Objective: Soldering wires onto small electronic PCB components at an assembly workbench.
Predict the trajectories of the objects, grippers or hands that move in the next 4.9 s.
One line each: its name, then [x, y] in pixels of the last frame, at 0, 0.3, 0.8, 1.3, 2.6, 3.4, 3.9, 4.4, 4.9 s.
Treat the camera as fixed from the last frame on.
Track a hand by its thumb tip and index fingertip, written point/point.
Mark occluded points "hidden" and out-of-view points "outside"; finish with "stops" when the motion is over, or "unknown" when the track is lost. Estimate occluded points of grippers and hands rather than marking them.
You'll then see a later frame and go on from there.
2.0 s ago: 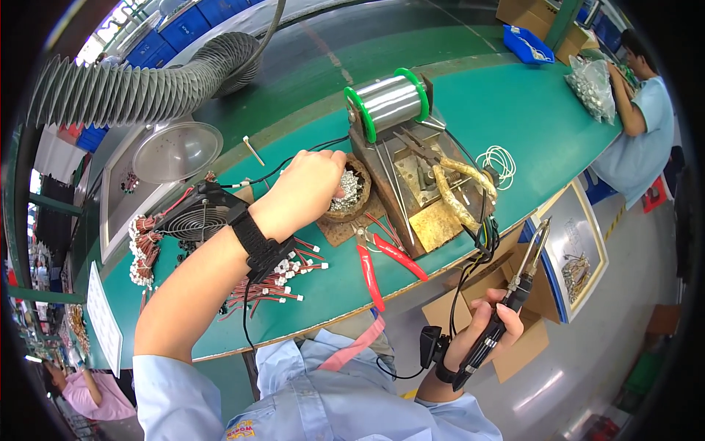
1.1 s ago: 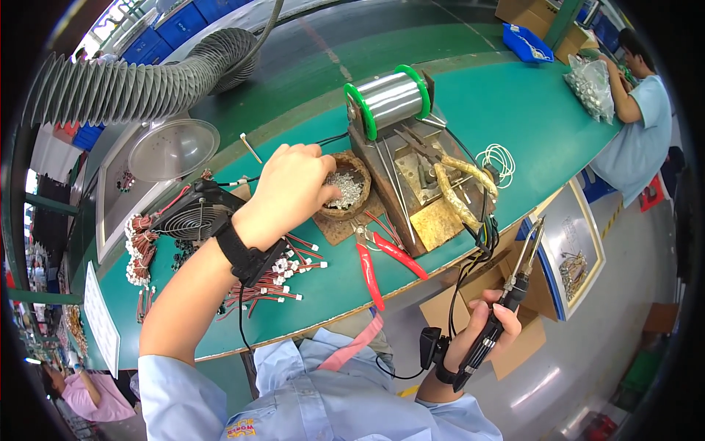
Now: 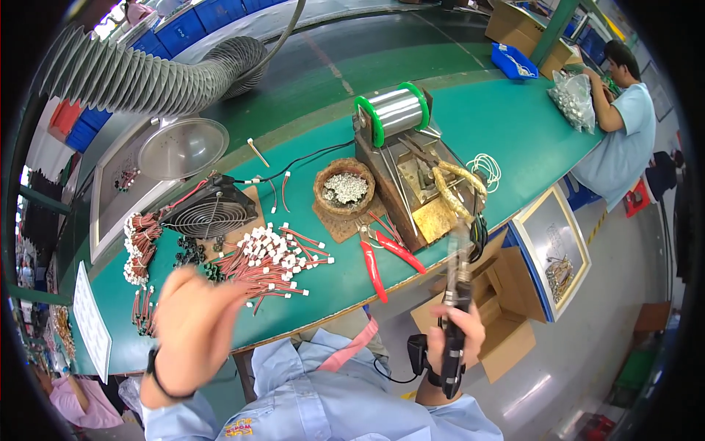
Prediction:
black soldering iron: [456, 313] [404, 306] [378, 321] [406, 321] [354, 277] [376, 296] [440, 307] [487, 311] [483, 309]
left hand: [239, 313]/[230, 300] [182, 389]/[177, 367] [165, 393]/[159, 377] [151, 396]/[145, 381] [170, 355]/[165, 349] [167, 352]/[166, 346] [282, 240]/[284, 226] [325, 184]/[323, 176] [336, 191]/[328, 175]
right hand: [433, 317]/[455, 305] [376, 310]/[390, 294] [352, 326]/[362, 313] [368, 322]/[381, 311] [343, 279]/[345, 256] [353, 298]/[359, 286] [411, 310]/[429, 306] [461, 313]/[480, 308] [458, 310]/[477, 306]

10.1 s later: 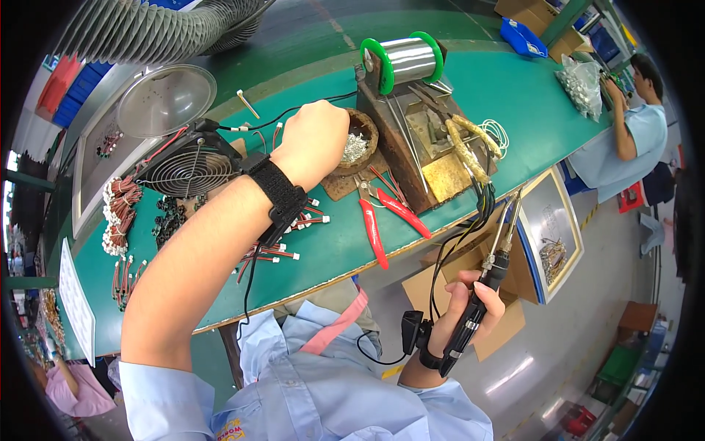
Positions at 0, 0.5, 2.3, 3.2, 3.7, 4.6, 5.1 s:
left hand: [327, 136]/[328, 134] [330, 130]/[332, 126] [342, 138]/[346, 125] [344, 133]/[337, 128] [343, 148]/[330, 136] [333, 140]/[323, 134] [332, 137]/[330, 130]

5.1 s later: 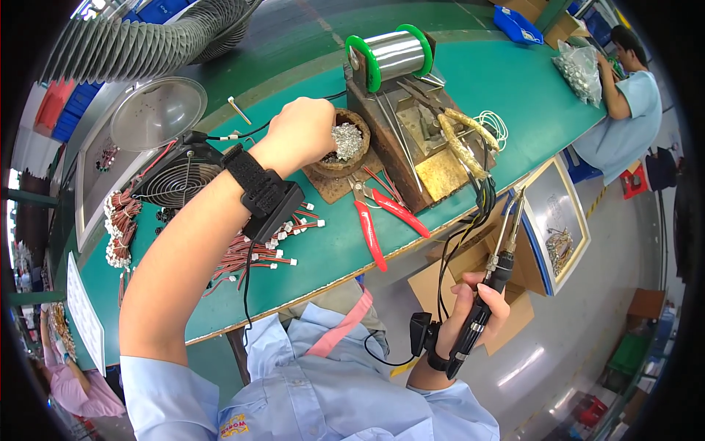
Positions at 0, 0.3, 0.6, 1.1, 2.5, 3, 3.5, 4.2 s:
black soldering iron: [493, 287] [493, 287] [492, 287] [494, 287] [493, 289] [491, 291] [383, 236] [365, 264]
lump of silver solder scrap: [346, 141] [346, 141] [348, 139] [343, 121] [337, 122] [330, 125] stops
left hand: [325, 139]/[322, 132] [319, 134]/[323, 129] [324, 142]/[317, 128] [320, 116]/[326, 106] [320, 113]/[321, 108] [321, 105]/[316, 92] [157, 306]/[157, 307] [166, 329]/[168, 329]

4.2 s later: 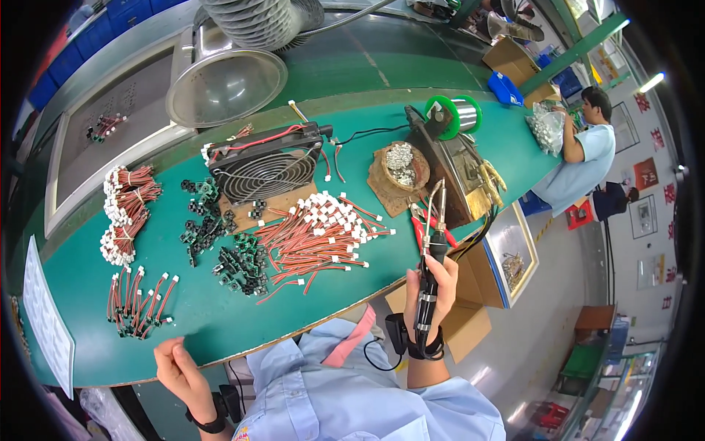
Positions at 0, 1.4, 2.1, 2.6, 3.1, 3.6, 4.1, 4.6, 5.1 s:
black soldering iron: [432, 262] [414, 275] [415, 253] [404, 242] [396, 257] [399, 257] [384, 270] [325, 308] [329, 312]
bunch of small boards with red wires attached: [139, 305] [126, 302] [132, 298] [59, 201] [109, 146] [117, 144] stops
red wire with white connector: [282, 289] [282, 289] [282, 289] [282, 289] [282, 289] [282, 289] [282, 289] [316, 321] [309, 329]
small green circuit board: hidden hidden hidden hidden hidden hidden [248, 286] [303, 330] [305, 335]
left hand: [182, 345]/[184, 345] [160, 324]/[150, 314] [145, 319]/[120, 293] [64, 238]/[54, 225] [112, 167]/[102, 171] [249, 295]/[241, 277] [260, 307]/[253, 298] [287, 334]/[289, 326] [298, 338]/[301, 331]
right hand: [411, 270]/[427, 253] [395, 289]/[405, 276] [397, 268]/[405, 256] [385, 259]/[393, 247] [379, 261]/[384, 251] [377, 265]/[386, 254] [362, 285]/[370, 276] [325, 329]/[314, 322] [329, 343]/[319, 327]

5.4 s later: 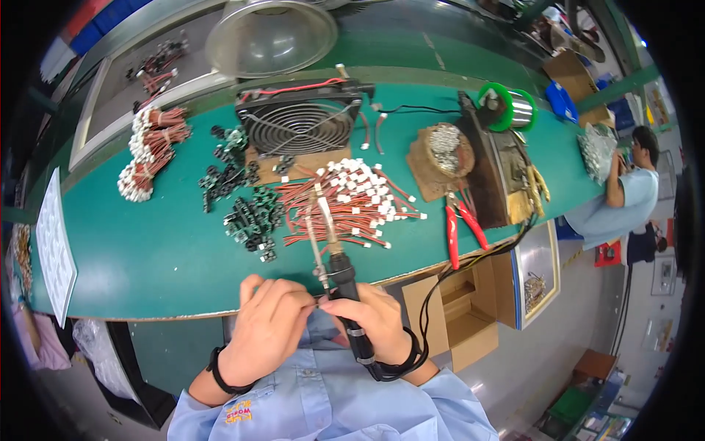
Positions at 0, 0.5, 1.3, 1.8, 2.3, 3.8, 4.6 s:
black soldering iron: [346, 289] [394, 277] [391, 265] [368, 270] [332, 260] [315, 270] [345, 261]
red wire with white connector: [321, 300] [334, 296] [358, 288] [338, 302] [302, 302] [288, 316] [303, 302]
small green circuit board: hidden hidden [250, 273] [282, 289] [268, 300] [273, 314] [275, 309]
left hand: [310, 306]/[312, 300] [287, 294]/[285, 287] [252, 280]/[248, 265] [281, 301]/[281, 268] [258, 295]/[272, 278] [260, 308]/[280, 294] [269, 308]/[265, 296]
right hand: [335, 323]/[327, 302] [355, 296]/[376, 290] [354, 293]/[379, 279] [329, 305]/[357, 285] [297, 305]/[316, 285] [286, 320]/[300, 294] [311, 306]/[322, 279]

